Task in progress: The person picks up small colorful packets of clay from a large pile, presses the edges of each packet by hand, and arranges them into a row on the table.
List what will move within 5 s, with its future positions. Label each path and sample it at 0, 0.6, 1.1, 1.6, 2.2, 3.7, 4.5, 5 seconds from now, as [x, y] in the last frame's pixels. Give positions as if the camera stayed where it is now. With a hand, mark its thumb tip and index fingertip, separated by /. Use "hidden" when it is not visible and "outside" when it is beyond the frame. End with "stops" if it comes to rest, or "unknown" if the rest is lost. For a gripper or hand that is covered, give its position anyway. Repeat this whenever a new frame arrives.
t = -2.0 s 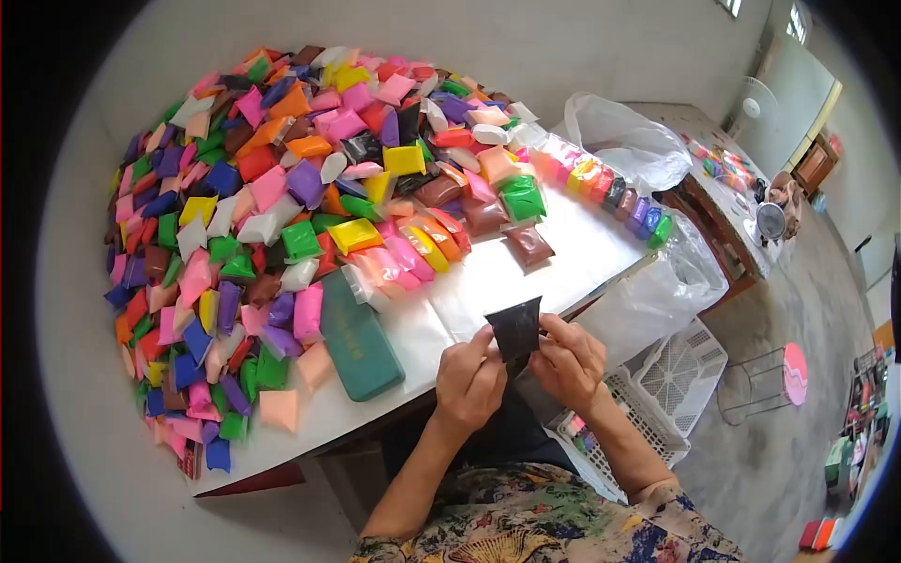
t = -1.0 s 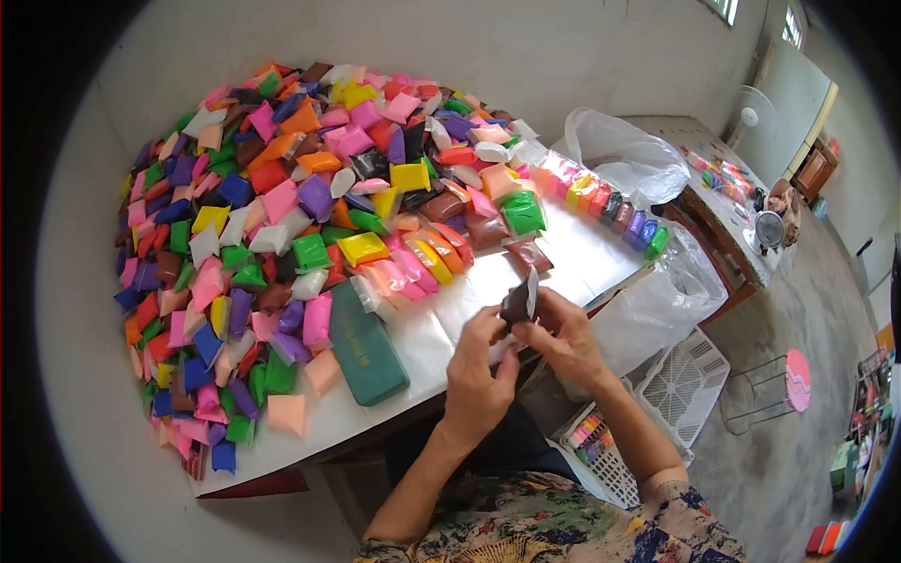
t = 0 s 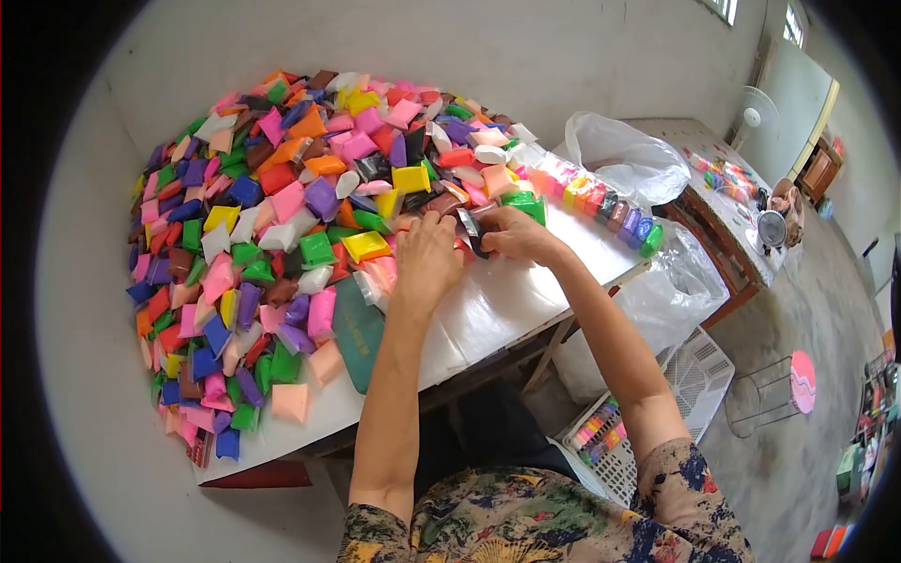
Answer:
brown clay packet: [515, 248] [515, 248] [515, 248] [519, 239] [484, 279] [492, 298] stops
left hand: [455, 253]/[450, 225] [452, 255]/[452, 215] [462, 298]/[456, 267] [467, 331]/[473, 318] [471, 335]/[471, 320] [485, 327]/[479, 315] [485, 330]/[483, 322] [485, 333]/[483, 328]
right hand: [481, 243]/[469, 240] [475, 242]/[472, 239] [470, 253]/[473, 241] [476, 258]/[476, 233] [494, 318]/[495, 283] [536, 282]/[529, 283] [521, 327]/[529, 315] [524, 328]/[532, 327]

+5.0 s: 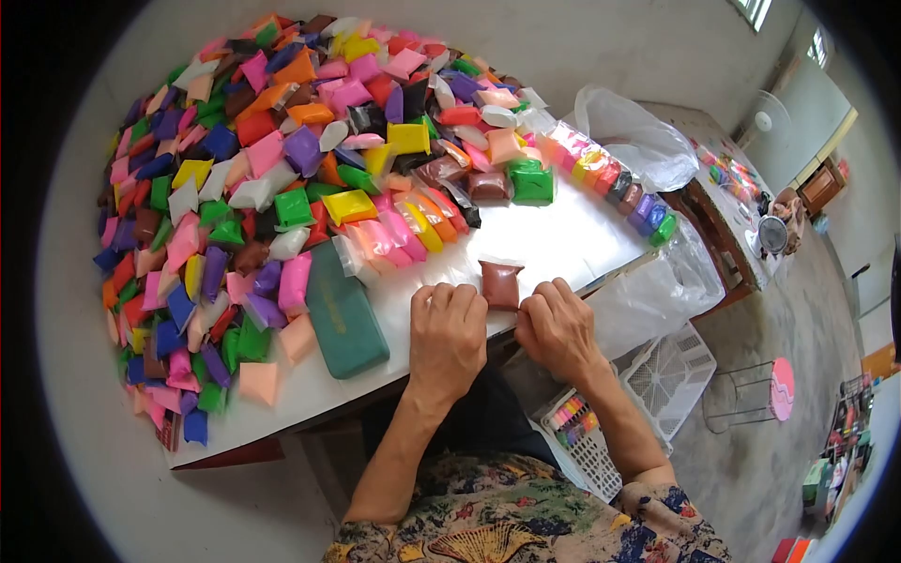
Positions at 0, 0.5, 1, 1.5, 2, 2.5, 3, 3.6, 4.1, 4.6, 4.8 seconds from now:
brown clay packet: [500, 286] [517, 294] [516, 296] [494, 200] [479, 194] stops
right hand: [523, 312]/[533, 313] [512, 304]/[516, 276] [511, 307]/[525, 283] [497, 214]/[507, 205] [490, 212]/[488, 183] [492, 217]/[485, 190] [486, 216]/[482, 186] [492, 221]/[488, 186] [522, 231]/[515, 209] [478, 142]/[477, 139] [458, 132]/[472, 139]

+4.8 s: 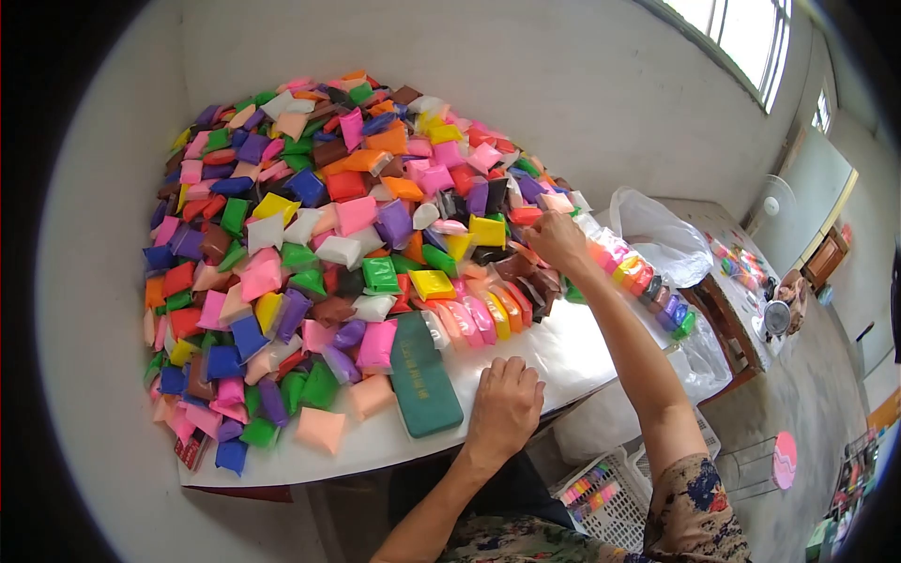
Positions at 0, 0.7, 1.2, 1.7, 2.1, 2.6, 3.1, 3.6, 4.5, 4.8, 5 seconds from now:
blue clay packet: hidden hidden [531, 220] [561, 363] [566, 378] [574, 372] [565, 370] [591, 348] stops
purple clay packet: [529, 187] [529, 187] [529, 187] [529, 187] [529, 187] [529, 187] [529, 187] [529, 187] [526, 183] [553, 183] [552, 323]
left hand: [539, 388]/[533, 382] [541, 385]/[532, 383] [538, 387]/[532, 381] [539, 387]/[533, 371] [540, 389]/[537, 378] [539, 387]/[535, 381] [540, 389]/[537, 384] [540, 390]/[536, 387] [543, 385]/[536, 384] [540, 388]/[539, 379] [509, 385]/[516, 377]
right hand: [527, 232]/[536, 239] [520, 227]/[526, 234] [546, 212]/[547, 220] [570, 341]/[571, 344] [544, 391]/[550, 356] [558, 397]/[570, 357] [563, 389]/[571, 385] [593, 366]/[606, 359] [536, 196]/[530, 181] [550, 195]/[552, 178] [553, 333]/[545, 321]

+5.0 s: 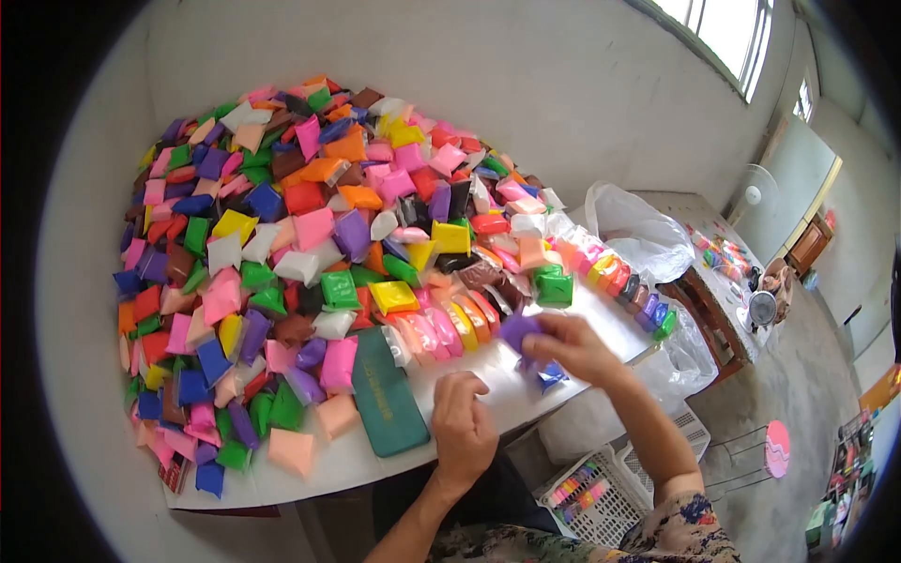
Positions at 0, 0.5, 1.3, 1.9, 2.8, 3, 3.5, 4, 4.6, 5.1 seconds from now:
purple clay packet: [520, 334] [521, 381] [494, 392] [510, 382] [522, 389] [531, 380] [549, 288] [529, 292] stops
left hand: [476, 401]/[483, 393] [475, 392]/[480, 373] [485, 399]/[486, 388] [488, 400]/[487, 397] [493, 407]/[496, 399] [501, 406]/[505, 397] stops
right hand: [522, 344]/[513, 331] [528, 376]/[507, 368] [505, 418]/[497, 376] [520, 407]/[528, 400] [526, 395]/[532, 368] [528, 390]/[527, 366] [547, 300]/[554, 292] [530, 308]/[536, 295] [528, 308]/[530, 297] [572, 319]/[573, 305]

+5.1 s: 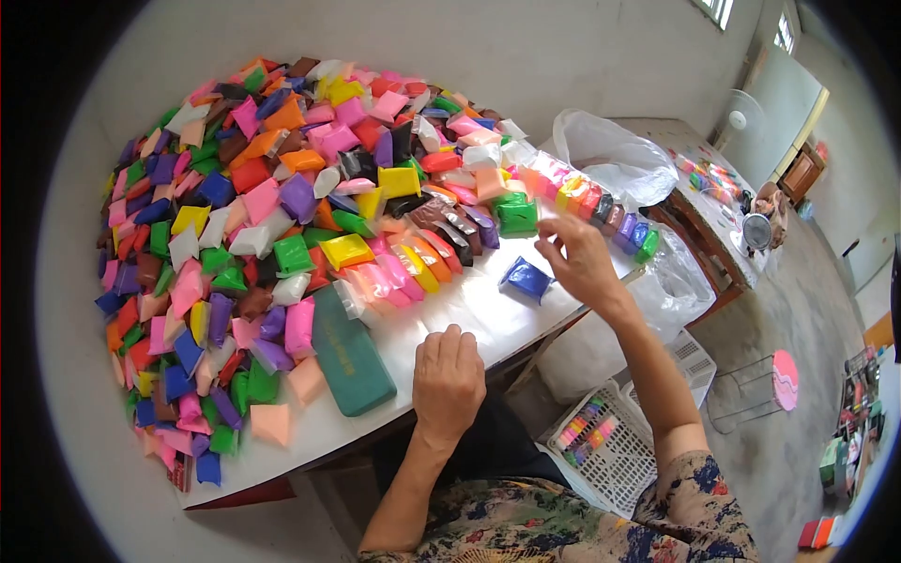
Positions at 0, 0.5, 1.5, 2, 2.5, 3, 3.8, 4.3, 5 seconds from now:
blue clay packet: [527, 280] [512, 300] [506, 321] [518, 325] [528, 294] [510, 223] [495, 221] stops
green clay packet: [515, 214] [515, 214] [515, 214] [515, 214] [515, 214] [515, 214] [515, 214] [519, 209] [537, 286]
left hand: [470, 354]/[469, 337] [470, 349]/[469, 338] [496, 349]/[491, 345] [504, 364]/[500, 358] [499, 357]/[503, 339] [484, 349]/[489, 332] [489, 355]/[494, 335] [495, 359]/[495, 335] [489, 342]/[485, 319]
right hand: [536, 246]/[536, 231] [519, 316]/[513, 283] [529, 339]/[530, 321] [504, 349]/[526, 310] [515, 313]/[518, 285] [517, 235]/[501, 213] [503, 238]/[499, 212] [536, 216]/[535, 190] [547, 273]/[535, 272]

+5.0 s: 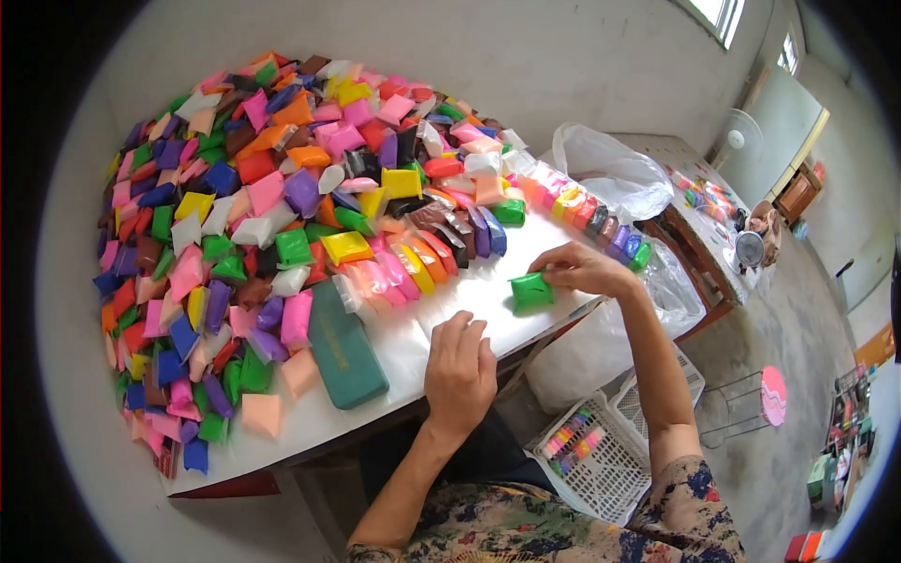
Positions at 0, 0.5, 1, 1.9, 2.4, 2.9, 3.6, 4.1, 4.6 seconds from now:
green clay packet: [531, 291] [503, 312] [514, 309] [508, 301] [508, 314] [508, 317] [507, 317] [506, 312] [559, 254]
green clay packet: [508, 211] [508, 211] [508, 211] [508, 211] [508, 211] [508, 211] [515, 222] [573, 265] [587, 296]
left hand: [482, 343]/[479, 320] [486, 335]/[481, 309] [498, 320]/[493, 316] [496, 327]/[495, 326] [477, 321]/[478, 306] [505, 334]/[494, 299] [501, 337]/[491, 303] [501, 326]/[490, 300] [545, 272]/[542, 258]
right hand: [541, 279]/[529, 277] [508, 330]/[506, 289] [513, 337]/[521, 293] [546, 318]/[551, 315] [530, 296]/[530, 298] [534, 257]/[539, 257] [511, 234]/[526, 215] [568, 281]/[577, 259] [572, 313]/[586, 289]

